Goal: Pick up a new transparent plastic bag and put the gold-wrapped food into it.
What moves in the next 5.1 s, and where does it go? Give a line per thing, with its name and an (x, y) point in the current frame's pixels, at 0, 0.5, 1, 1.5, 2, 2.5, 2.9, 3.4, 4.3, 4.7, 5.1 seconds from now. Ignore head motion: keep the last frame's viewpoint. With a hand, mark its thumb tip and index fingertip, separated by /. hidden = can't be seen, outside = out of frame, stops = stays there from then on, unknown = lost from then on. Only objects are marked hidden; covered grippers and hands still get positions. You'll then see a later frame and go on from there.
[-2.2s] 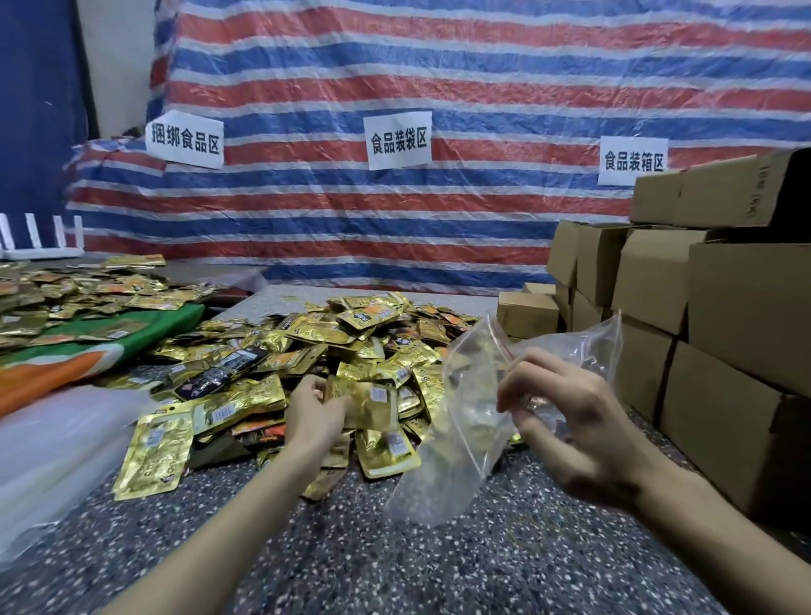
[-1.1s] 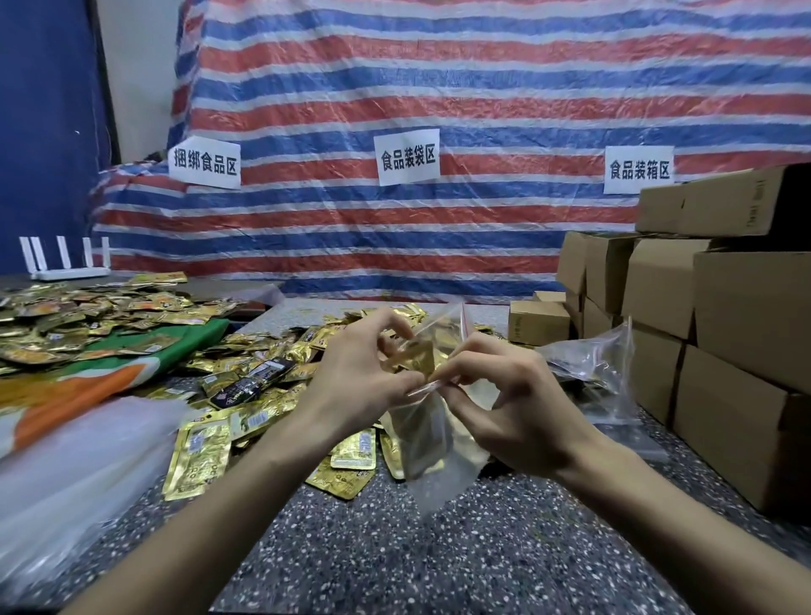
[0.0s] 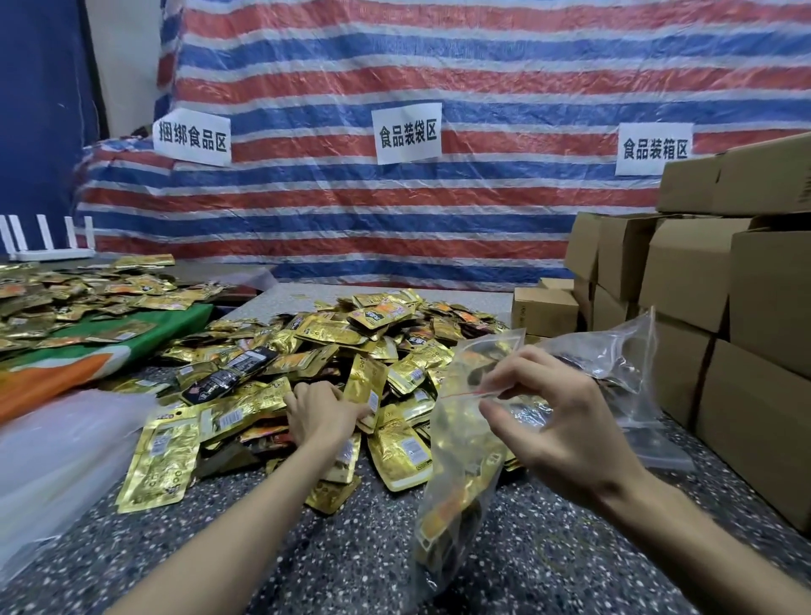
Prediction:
transparent zip bag: (459, 469) (458, 488) (460, 553) (462, 536) (470, 600) (494, 546) (478, 500) (448, 508) (448, 574) (453, 563) (456, 560)
bunch of gold snack packets: (454, 520) (447, 544) (431, 551) (437, 555) (437, 594) (439, 559) (445, 549) (425, 545) (412, 581) (423, 601) (423, 601)
bunch of gold snack packets: (359, 396) (353, 311) (424, 387) (449, 521) (444, 567) (444, 535) (457, 512) (441, 524) (430, 555) stops
left hand: (368, 402)/(342, 400) (324, 276)/(321, 273) (431, 351)/(426, 346) (483, 395)/(440, 420) (383, 501)/(366, 500) (365, 433)/(359, 384) (362, 376)/(365, 375) (383, 363)/(376, 372) (387, 389)/(352, 400) (401, 395)/(380, 399) (388, 385)/(347, 402)
right hand: (484, 403)/(482, 399) (446, 419)/(450, 423) (446, 413)/(440, 409) (461, 422)/(497, 427) (532, 495)/(531, 498) (537, 419)/(531, 396) (526, 377)/(532, 382) (426, 388)/(419, 337) (385, 399)/(394, 397) (449, 412)/(454, 413) (518, 419)/(515, 420)

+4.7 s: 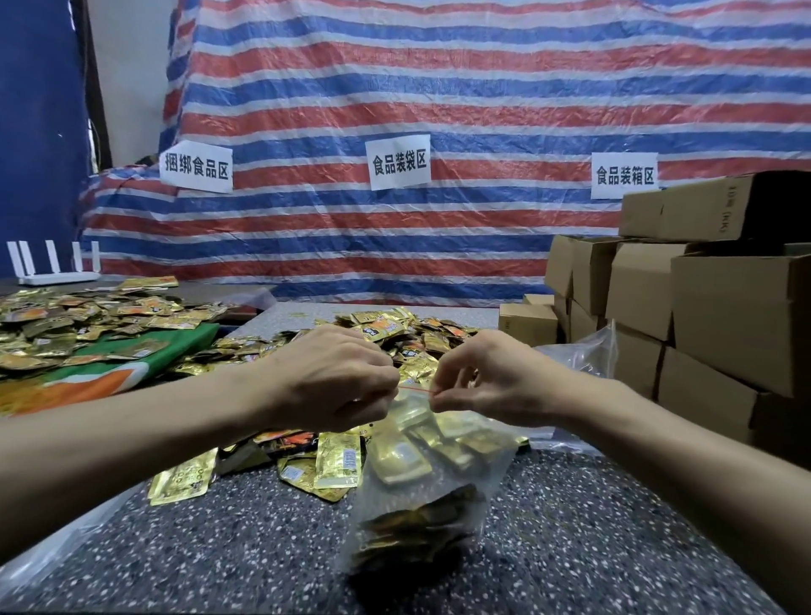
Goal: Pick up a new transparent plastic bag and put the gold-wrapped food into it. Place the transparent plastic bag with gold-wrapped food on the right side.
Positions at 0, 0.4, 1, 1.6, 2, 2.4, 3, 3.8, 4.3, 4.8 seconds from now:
transparent zip bag: (424, 479) (426, 473) (454, 469) (456, 429) (514, 288) (548, 385) (523, 379) stops
transparent zip bag: hidden hidden hidden hidden hidden hidden hidden (171, 393) (322, 450) (340, 467)
bunch of gold snack packets: (412, 545) (412, 542) (423, 537) (439, 488) hidden hidden hidden hidden hidden hidden
bunch of gold snack packets: (422, 514) (418, 512) (431, 511) (444, 465) hidden hidden hidden hidden hidden hidden
left hand: (394, 392)/(377, 396) (384, 383)/(353, 396) (392, 382)/(364, 394) (435, 355)/(429, 372) (451, 396)/(449, 399) (440, 416)/(436, 421) (271, 413)/(268, 398) (207, 369)/(194, 381) (323, 380)/(335, 383) (353, 380)/(354, 380)
right hand: (431, 405)/(435, 406) (485, 409)/(482, 411) (522, 415)/(520, 416) (451, 418)/(457, 423) (524, 274)/(530, 295) (540, 383)/(554, 397) (381, 429)/(375, 406) (383, 421)/(377, 380) (387, 408)/(383, 339) (400, 421)/(401, 421)

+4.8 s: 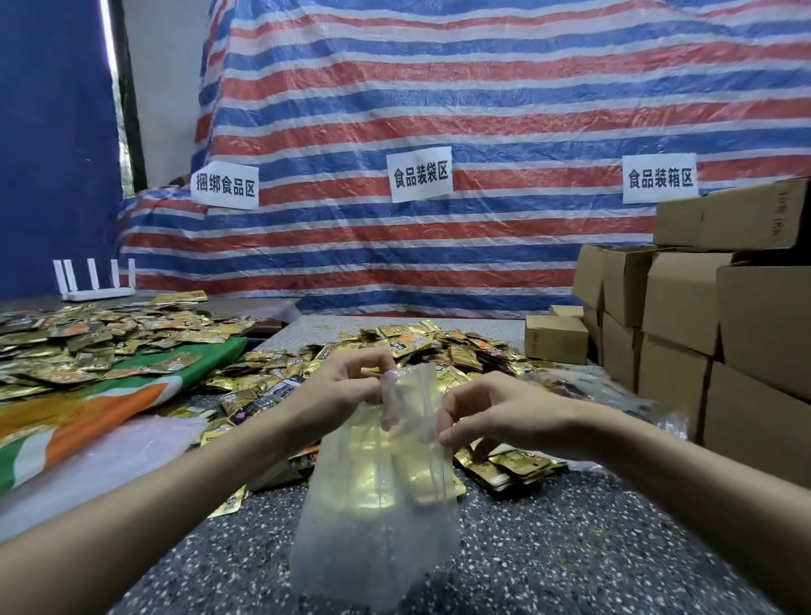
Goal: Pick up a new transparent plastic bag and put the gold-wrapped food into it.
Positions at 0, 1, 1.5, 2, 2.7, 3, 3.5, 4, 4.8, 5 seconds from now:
transparent zip bag: (380, 488) (399, 427) (455, 454) (459, 438) (453, 419) (436, 426) (425, 432) (481, 427) (496, 432) (492, 439)
bunch of gold snack packets: (367, 472) (367, 472) (367, 472) (374, 456) (388, 333) (421, 364) (426, 447) (478, 476) (503, 478) (501, 480)
bunch of black, orange and gold snack packets: hidden hidden hidden hidden hidden hidden hidden hidden (421, 409) (398, 373)
left hand: (391, 397)/(393, 397) (377, 375)/(385, 387) (390, 402)/(373, 423) (378, 465)/(359, 466) (387, 332)/(365, 321) (427, 361)/(412, 340) (454, 386)/(434, 347) (380, 395)/(378, 389) (400, 418)/(408, 419) (391, 379)/(391, 383)
right hand: (440, 441)/(441, 440) (497, 398)/(495, 402) (524, 383)/(514, 397) (531, 391)/(531, 393) (500, 403)/(501, 408) (477, 397)/(480, 407) (478, 395)/(471, 398) (517, 364)/(514, 371) (528, 373)/(523, 380) (520, 374)/(517, 380)

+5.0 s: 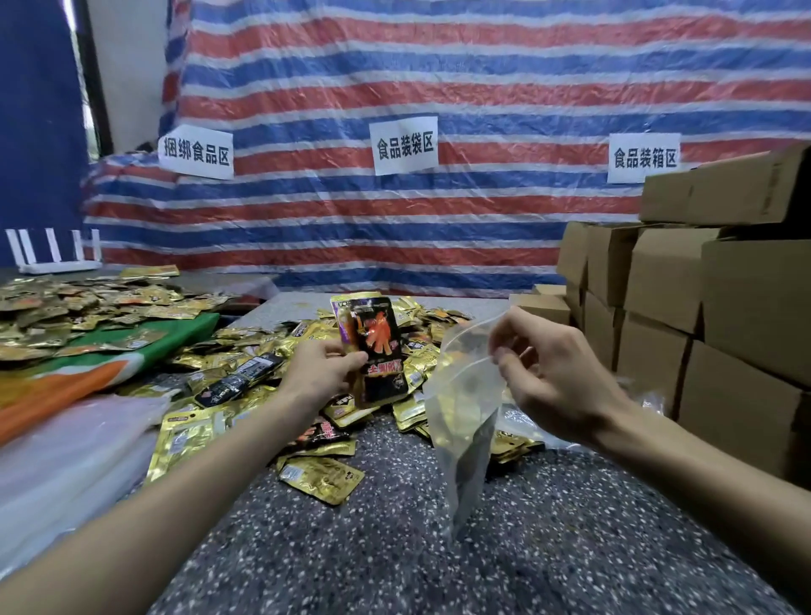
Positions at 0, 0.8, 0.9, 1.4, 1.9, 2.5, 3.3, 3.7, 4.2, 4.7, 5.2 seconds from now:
transparent zip bag: (465, 418) (441, 428) (444, 436) (437, 419) (432, 426) (436, 437) (432, 439) (408, 443) (406, 450) (424, 463) (432, 451)
bunch of gold snack packets: (471, 463) (443, 459) (440, 465) (420, 454) (394, 466) (374, 469) (379, 478) (364, 485) (345, 494) (353, 508) (362, 485)
bunch of black, orange and gold snack packets: (370, 350) (429, 277) (446, 290) (446, 447) (429, 462) (414, 471) (419, 472) (403, 473) (396, 482) (405, 498) (408, 482)
left hand: (363, 356)/(363, 360) (424, 318)/(424, 311) (431, 339)/(435, 336) (444, 366)/(407, 385) (398, 351)/(399, 347) (360, 357)/(356, 355) (391, 356)/(383, 357) (387, 362)/(382, 366) (388, 360)/(384, 361) (370, 354)/(367, 368) (367, 349)/(366, 360)
right hand: (496, 350)/(493, 356) (476, 343)/(464, 350) (473, 342)/(461, 346) (481, 338)/(479, 344) (481, 368)/(494, 365) (515, 372)/(490, 356) (424, 356)/(423, 325) (385, 360)/(380, 346) (383, 356)/(385, 358) (392, 357)/(401, 360) (447, 368)/(449, 370)

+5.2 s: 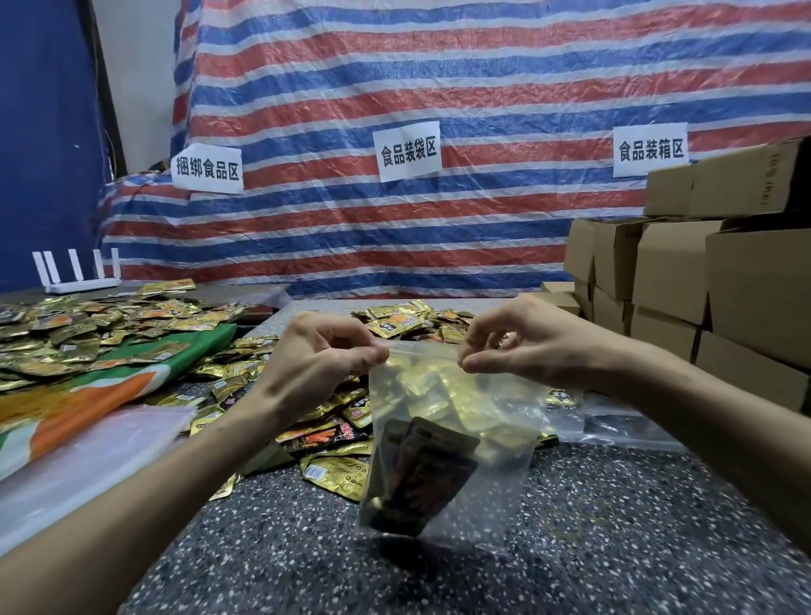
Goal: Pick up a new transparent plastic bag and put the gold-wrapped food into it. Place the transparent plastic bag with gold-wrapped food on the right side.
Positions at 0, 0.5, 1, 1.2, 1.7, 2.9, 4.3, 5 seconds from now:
transparent zip bag: (450, 444) (458, 444) (473, 447) (473, 447) (453, 439) (545, 375) (536, 377) (536, 377)
left hand: (385, 351)/(384, 362) (382, 351)/(384, 359) (395, 356)/(390, 361) (401, 359)/(397, 362) (456, 363)/(458, 368) (464, 362)/(471, 356) (169, 481)/(160, 455) (442, 446)/(446, 438)
right hand: (460, 365)/(462, 368) (518, 376)/(524, 383) (536, 385)/(553, 392) (545, 392)/(562, 398) (479, 444)/(468, 352) (538, 354)/(532, 344) (436, 436)/(428, 430) (434, 413)/(431, 408)

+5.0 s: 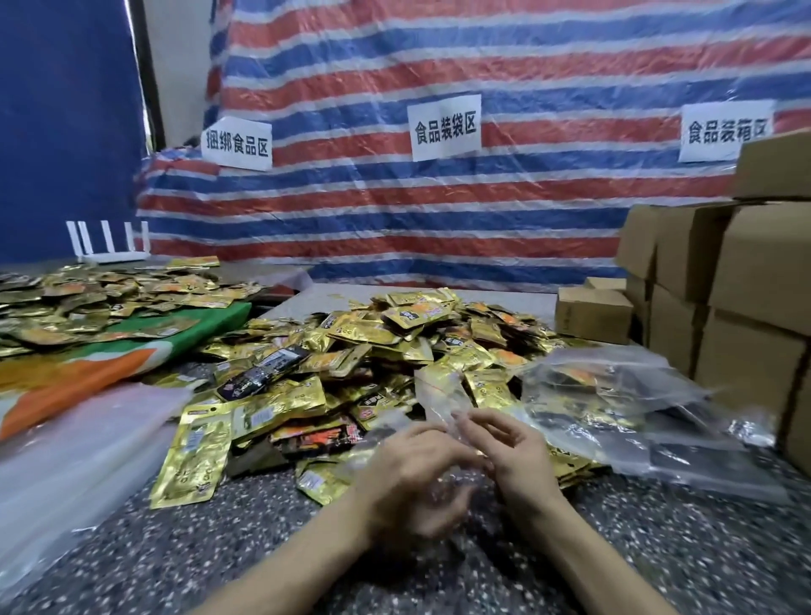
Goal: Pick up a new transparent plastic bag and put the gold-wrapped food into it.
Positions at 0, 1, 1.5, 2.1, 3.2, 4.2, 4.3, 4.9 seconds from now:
transparent zip bag: (424, 418) (425, 418) (426, 429) (424, 446) (406, 418) (372, 419) (369, 419) (390, 413)
bunch of gold snack packets: hidden hidden (510, 452) (468, 349) (406, 455) (365, 459) (361, 460) (381, 458)
bunch of gold snack packets: (336, 361) (336, 361) (336, 361) (336, 361) (336, 361) (342, 354) (343, 353) (445, 279)
left hand: (464, 469)/(470, 459) (390, 392)/(397, 398) (400, 398)/(405, 395) (399, 401)/(405, 397) (350, 375)/(355, 369) unknown
right hand: (456, 426)/(454, 418) (475, 394)/(471, 422) (469, 396)/(498, 384) (455, 368)/(467, 326) (455, 360)/(455, 356) unknown

